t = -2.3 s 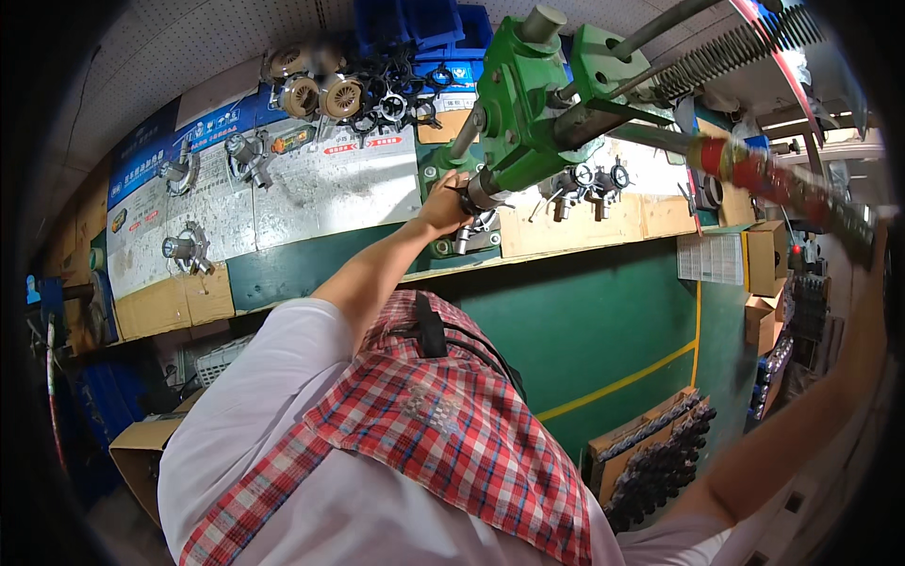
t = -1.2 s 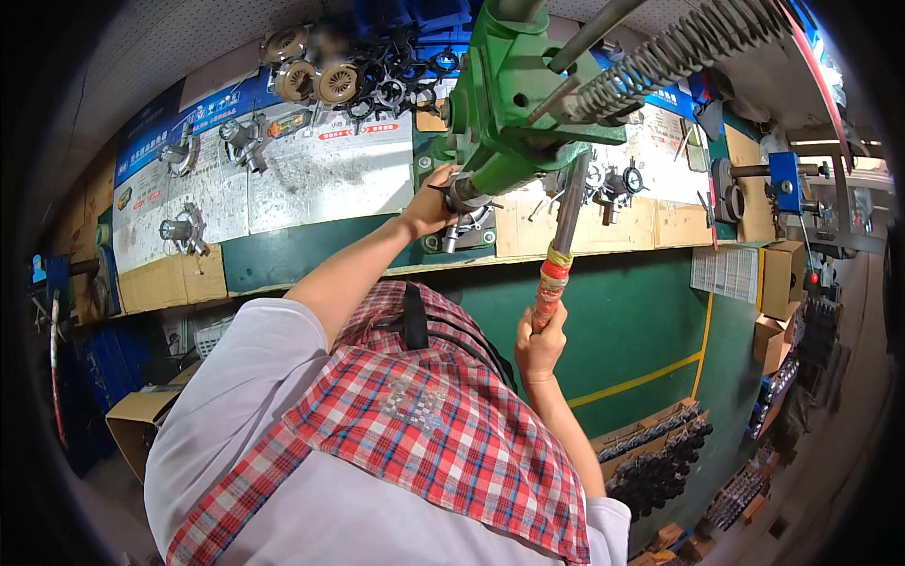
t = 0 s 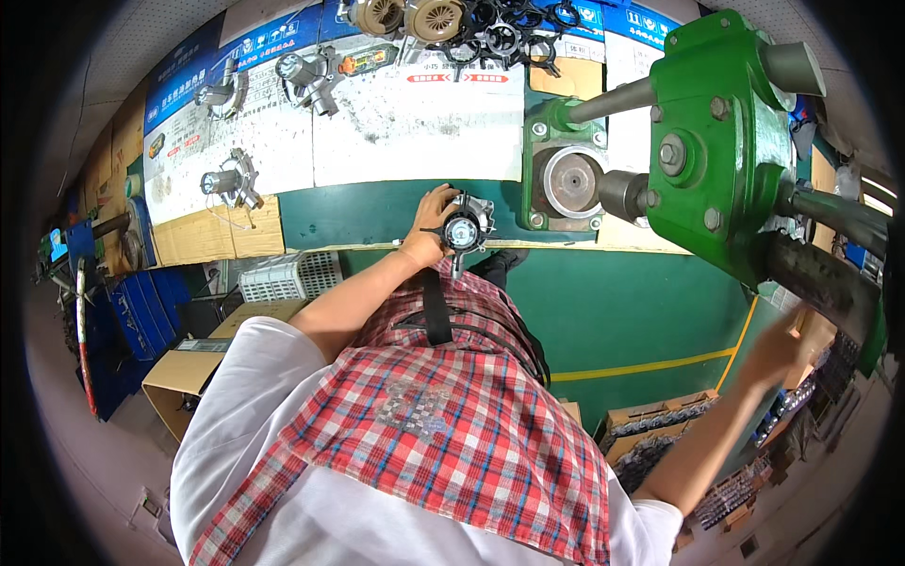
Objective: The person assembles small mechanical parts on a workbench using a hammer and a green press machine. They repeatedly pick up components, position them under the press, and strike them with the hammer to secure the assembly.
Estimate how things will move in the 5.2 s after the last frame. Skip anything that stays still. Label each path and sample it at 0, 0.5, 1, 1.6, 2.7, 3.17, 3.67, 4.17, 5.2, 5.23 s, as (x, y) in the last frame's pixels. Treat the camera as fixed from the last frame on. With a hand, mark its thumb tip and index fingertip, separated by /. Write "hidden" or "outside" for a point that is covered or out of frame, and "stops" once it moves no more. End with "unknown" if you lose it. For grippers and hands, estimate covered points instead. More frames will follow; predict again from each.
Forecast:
metal housing with black ring fitted: (465, 228) (476, 229) (636, 238) hidden hidden hidden hidden hidden hidden hidden
silver metal pump housing: (232, 181) (232, 181) (232, 181) (223, 192) (399, 204) (403, 213) (409, 213) (408, 217) (405, 203) (406, 203)
black plastic ring with prongs: hidden hidden hidden hidden (487, 152) (480, 146) (467, 174) (418, 211) (417, 220) (418, 220)
left hand: (457, 245)/(464, 206) (470, 240)/(471, 203) (460, 246)/(464, 214) (244, 146)/(227, 137) (421, 232)/(416, 204) (411, 235)/(400, 184) (421, 229)/(425, 195) (415, 223)/(424, 187) (424, 236)/(423, 194) (424, 236)/(423, 194)
right hand: (795, 308)/(807, 299) (464, 257)/(471, 214) (637, 253)/(649, 223) (682, 224)/(691, 214) (482, 157)/(492, 159) (503, 131)/(521, 145) (469, 175)/(472, 172) (427, 216)/(436, 186) (403, 239)/(408, 201) (403, 239)/(408, 201)

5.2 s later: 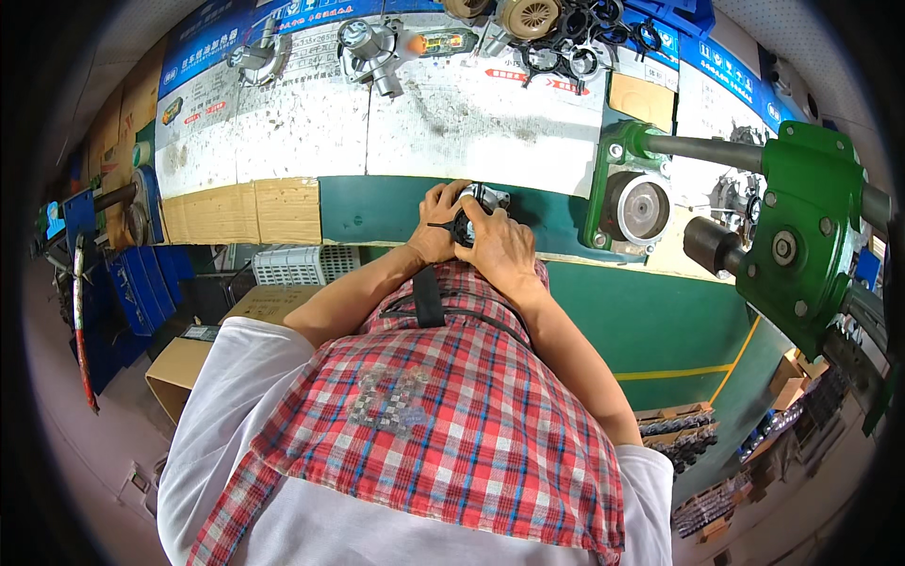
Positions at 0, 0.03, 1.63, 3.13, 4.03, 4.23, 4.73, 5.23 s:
press lever with red taped grip: hidden hidden (869, 384) (817, 419) hidden hidden hidden hidden
silver metal pump housing: (478, 212) (478, 212) (629, 209) (624, 204) (517, 227) (516, 226) (602, 279) (696, 231)
black plastic ring with prongs: (471, 224) (471, 223) (635, 185) (625, 180) (511, 230) (511, 229) (598, 283) (704, 233)
left hand: (473, 239)/(477, 196) (473, 240)/(477, 196) (630, 206)/(643, 175) (631, 212)/(645, 173) (505, 245)/(514, 205) (502, 246)/(513, 204) (553, 299)/(577, 244) (492, 239)/(496, 191)

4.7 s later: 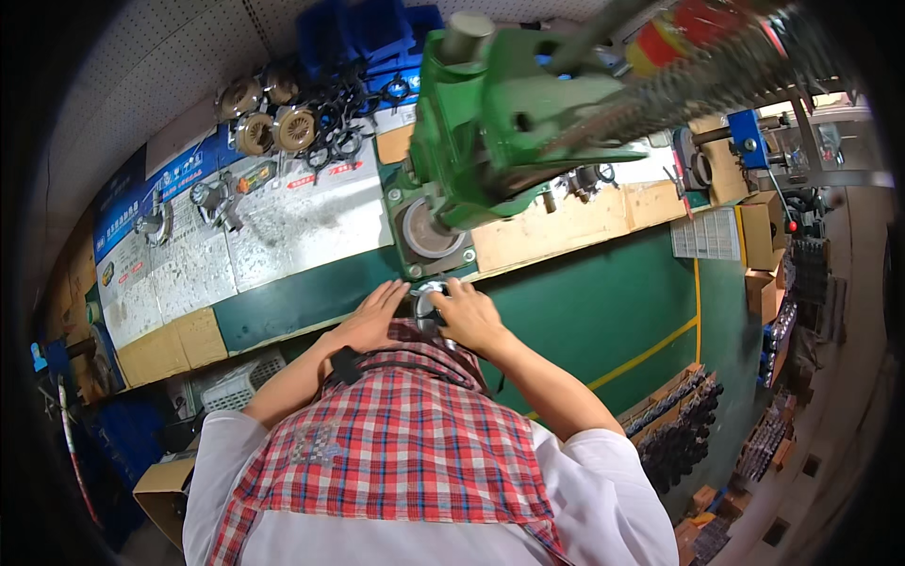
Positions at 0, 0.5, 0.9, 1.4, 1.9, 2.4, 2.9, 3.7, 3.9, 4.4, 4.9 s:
silver metal pump housing: (430, 301) (527, 218) hidden hidden hidden hidden hidden hidden hidden hidden hidden
silver metal pump housing: (156, 224) (156, 224) (149, 217) (165, 225) (232, 315) (345, 290) stops
black plastic ring with prongs: (430, 307) (535, 215) hidden hidden hidden hidden hidden hidden hidden hidden hidden
black plastic ring with prongs: (346, 144) (346, 144) (346, 144) (346, 144) (351, 162) (376, 263) (326, 301) stops
left hand: (401, 337)/(400, 284) (336, 309)/(323, 271) (143, 202)/(131, 200) (152, 219)/(154, 223) (221, 330)/(221, 312) (338, 305)/(358, 285) (338, 304)/(336, 271) (346, 316)/(346, 277) (345, 319)/(345, 277) stops
right hand: (449, 322)/(437, 293) (533, 207)/(531, 188) (554, 290)/(562, 272) (371, 197)/(369, 192) (378, 176)/(380, 174) (403, 265)/(404, 251) (348, 307)/(356, 280) (338, 302)/(338, 265) (330, 317)/(325, 279) (329, 319)/(330, 287) (330, 313)/(328, 286)

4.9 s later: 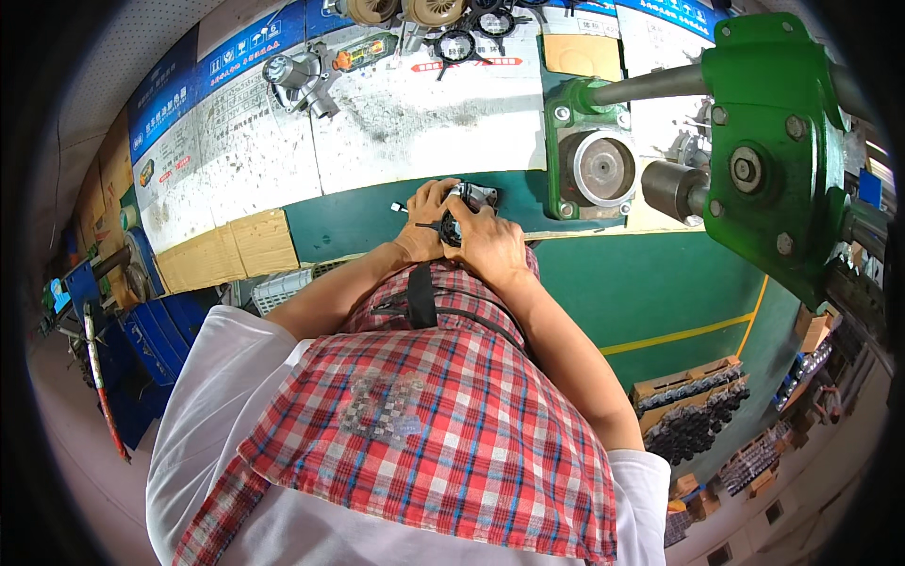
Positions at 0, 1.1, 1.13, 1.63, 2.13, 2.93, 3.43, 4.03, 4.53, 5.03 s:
silver metal pump housing: (467, 211) (467, 210) (466, 209) (583, 170) (598, 167) (597, 176) (607, 182) (493, 214) (494, 218) (607, 241)
black plastic ring with prongs: (454, 228) (456, 227) (456, 226) (596, 159) (602, 150) (599, 160) (616, 169) (492, 220) (494, 224) (619, 255)
left hand: (463, 245)/(464, 193) (461, 241)/(463, 191) (460, 240)/(462, 191) (574, 184)/(579, 139) (589, 169)/(600, 133) (588, 176)/(597, 135) (605, 182)/(614, 140) (481, 236)/(488, 194) (483, 237)/(489, 197) (521, 249)/(528, 203)

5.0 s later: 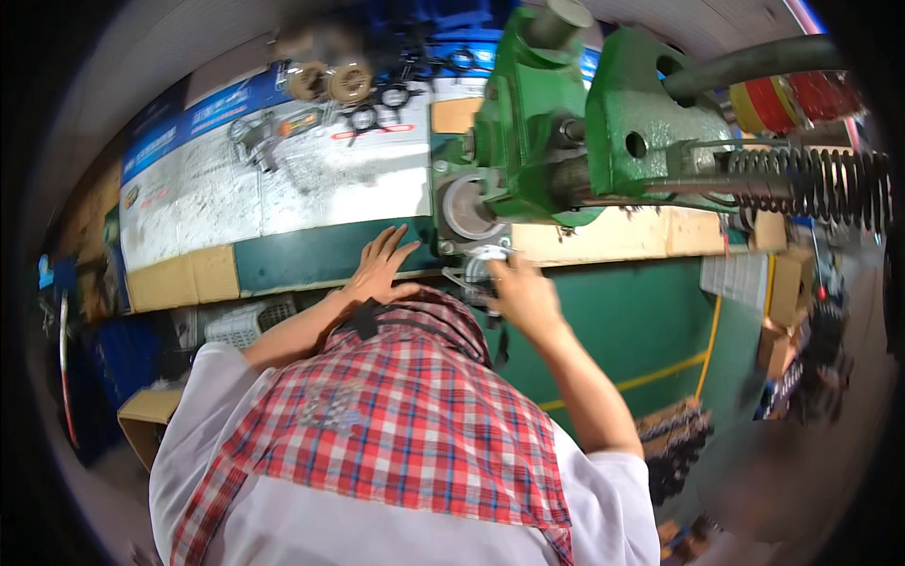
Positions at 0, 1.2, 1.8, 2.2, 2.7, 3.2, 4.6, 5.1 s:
silver metal pump housing: (257, 140) (257, 140) (257, 140) (257, 140) (304, 221) (353, 250) (360, 256) (353, 254)
black plastic ring with prongs: (363, 119) (363, 119) (363, 119) (363, 119) (377, 156) (402, 195) (343, 256) (343, 262)
left hand: (411, 284)/(414, 243) (226, 132)/(218, 117) (267, 93)/(256, 79) (265, 139)/(250, 128) (301, 245)/(302, 218) (350, 277)/(336, 231) (355, 276)/(360, 232) (351, 277)/(359, 236)
right hand: (494, 297)/(497, 270) (111, 210)/(109, 97) unknown

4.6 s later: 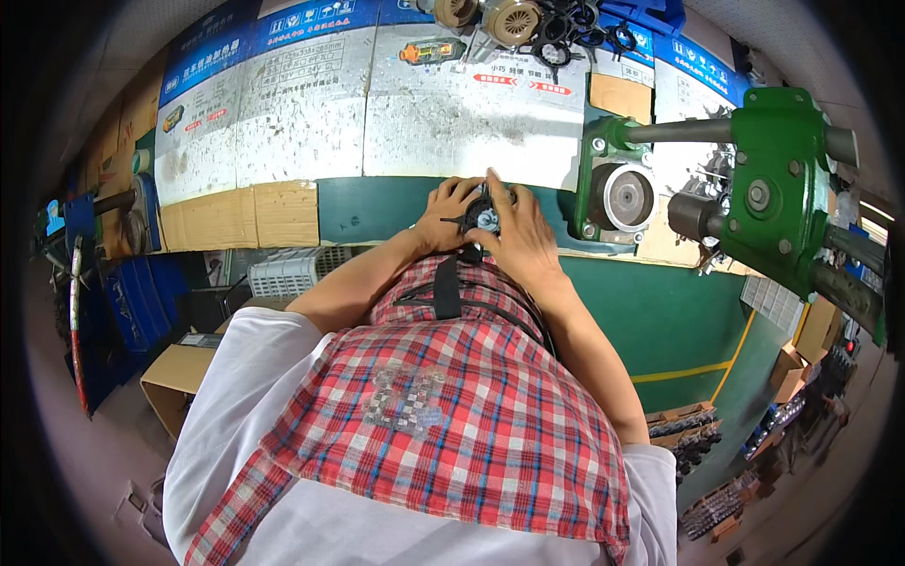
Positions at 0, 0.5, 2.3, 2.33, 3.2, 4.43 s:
press lever with red taped grip: hidden hidden hidden hidden (873, 346) (692, 290)
silver metal pump housing: (484, 216) (482, 214) (496, 212) (508, 208) (618, 202) (633, 211)
black plastic ring with prongs: (484, 219) (474, 226) (487, 207) (500, 203) (613, 175) (620, 178)
left hand: (472, 237)/(487, 190) (466, 238)/(485, 194) (495, 228)/(490, 185) (508, 225)/(502, 182) (608, 197)/(615, 178) (622, 203)/(629, 162)
right hand: (479, 223)/(490, 172) (470, 242)/(476, 198) (565, 250)/(590, 201) (593, 256)/(613, 219) unknown

